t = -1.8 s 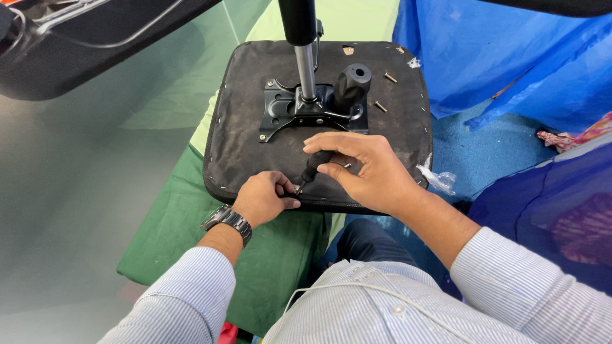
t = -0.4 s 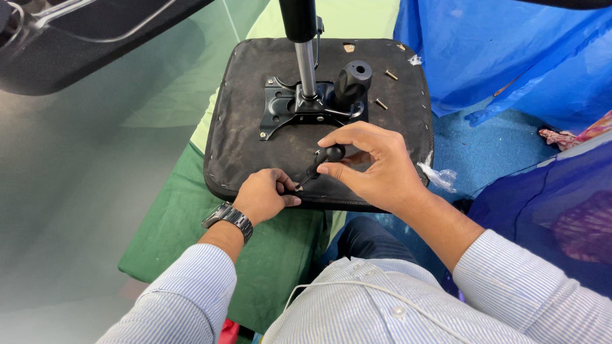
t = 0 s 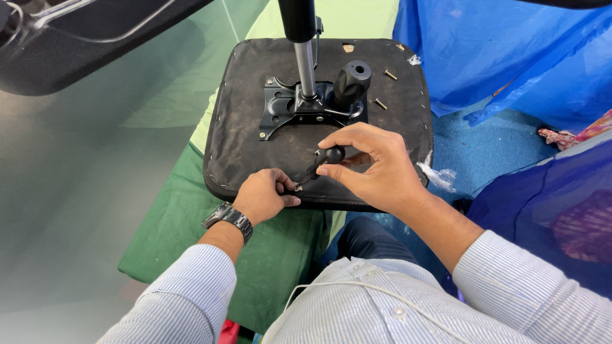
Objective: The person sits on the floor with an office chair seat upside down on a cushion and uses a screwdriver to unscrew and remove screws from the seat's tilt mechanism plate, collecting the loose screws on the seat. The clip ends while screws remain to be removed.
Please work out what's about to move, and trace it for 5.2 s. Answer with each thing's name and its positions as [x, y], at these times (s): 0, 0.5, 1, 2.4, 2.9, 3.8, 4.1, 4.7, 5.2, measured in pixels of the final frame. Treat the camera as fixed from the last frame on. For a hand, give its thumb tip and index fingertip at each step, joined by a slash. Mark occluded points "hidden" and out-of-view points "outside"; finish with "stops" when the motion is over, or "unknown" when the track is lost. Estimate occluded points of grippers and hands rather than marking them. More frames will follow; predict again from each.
black-handled screwdriver: [317, 166] [315, 168] [315, 168] [314, 166] [312, 168] [350, 188] stops
left hand: [296, 205]/[288, 190] [296, 205]/[288, 190] [296, 206]/[288, 190] [297, 205]/[288, 190] [297, 205]/[288, 191] [297, 186]/[289, 183] [297, 188]/[291, 184] [303, 178]/[285, 193] [292, 190]/[295, 177]
right hand: [322, 171]/[322, 146] [319, 173]/[319, 147] [319, 173]/[320, 146] [329, 162]/[314, 136] [325, 165]/[306, 136] [332, 169]/[320, 158] [329, 173]/[320, 170] stops

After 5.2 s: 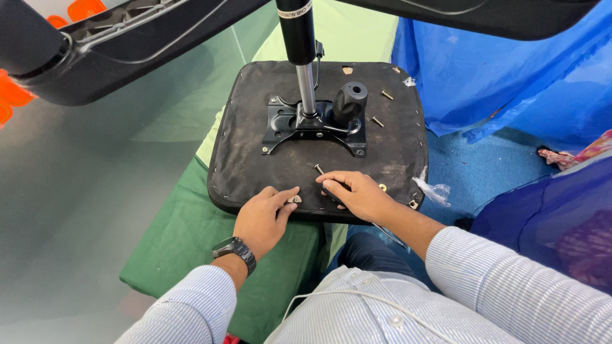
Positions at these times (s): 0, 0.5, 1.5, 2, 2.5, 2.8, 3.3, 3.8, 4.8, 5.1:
black-handled screwdriver: [348, 204] [351, 207] [348, 209] [347, 208] [347, 206] [352, 198] [440, 215] [429, 206] [435, 194] [404, 216]
metal screw: [295, 199] hidden hidden hidden [304, 174] [331, 171] stops
black office chair seat with tilt mechanism: [319, 140] [319, 140] [319, 140] [319, 140] [319, 140] [319, 140] [314, 140] [315, 136] [327, 129] [330, 129]
black star-shaped chair base with casters: [167, 33] [167, 33] [167, 33] [167, 33] [167, 33] [167, 33] [112, 64] [89, 59] [203, 45] [214, 47]
left hand: [293, 204]/[297, 190] [296, 199]/[286, 200] [299, 196]/[284, 199] [288, 179]/[279, 197] [297, 165]/[291, 176] [277, 169]/[275, 169] [226, 181]/[201, 196] [228, 175]/[219, 190] [249, 182]/[237, 204] [253, 183]/[237, 205]
right hand: [326, 184]/[318, 183] [326, 183]/[317, 182] [326, 185]/[318, 183] [326, 184]/[318, 183] [326, 185]/[317, 182] [340, 177]/[327, 172] [413, 170]/[444, 168] [408, 171]/[430, 165] [441, 149]/[455, 162] [405, 173]/[415, 188]

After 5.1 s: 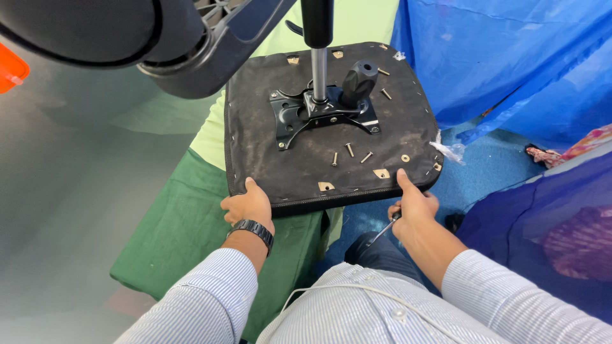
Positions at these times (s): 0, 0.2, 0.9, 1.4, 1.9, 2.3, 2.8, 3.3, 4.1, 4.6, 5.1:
black-handled screwdriver: [400, 213] [415, 200] [337, 164] [326, 139] [316, 118] [310, 110] [295, 100] [272, 97] [323, 150] [322, 144] [306, 112]
black star-shaped chair base with casters: [215, 40] [215, 38] outside outside outside outside outside outside outside stops
left hand: [250, 180]/[232, 203] [252, 184]/[218, 189] [283, 143]/[264, 130] [268, 97]/[261, 94] [282, 48]/[255, 59] [260, 39]/[238, 33] [212, 34]/[237, 41] [150, 29]/[209, 49] [216, 115]/[250, 135] [252, 139]/[267, 152] [287, 160]/[277, 139]
right hand: [400, 171]/[410, 186] [411, 158]/[443, 154] [308, 111]/[297, 123] [290, 74]/[276, 82] [278, 40]/[277, 63] [264, 21]/[264, 52] [238, 20]/[244, 51] [205, 11]/[215, 42] [302, 104]/[300, 100] [305, 102]/[304, 95] [305, 92]/[314, 84]

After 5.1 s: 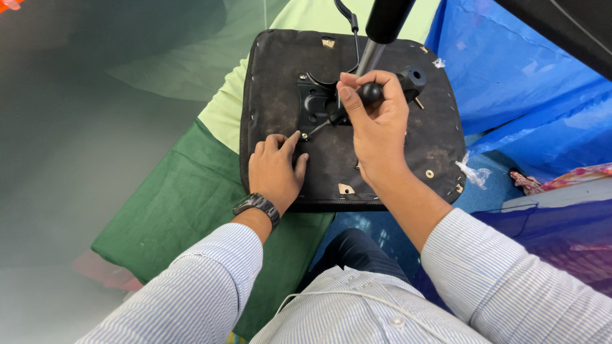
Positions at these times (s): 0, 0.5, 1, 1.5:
right hand: [344, 91]/[356, 84] [333, 95]/[350, 86] [346, 84]/[346, 91] [331, 105]/[336, 96]

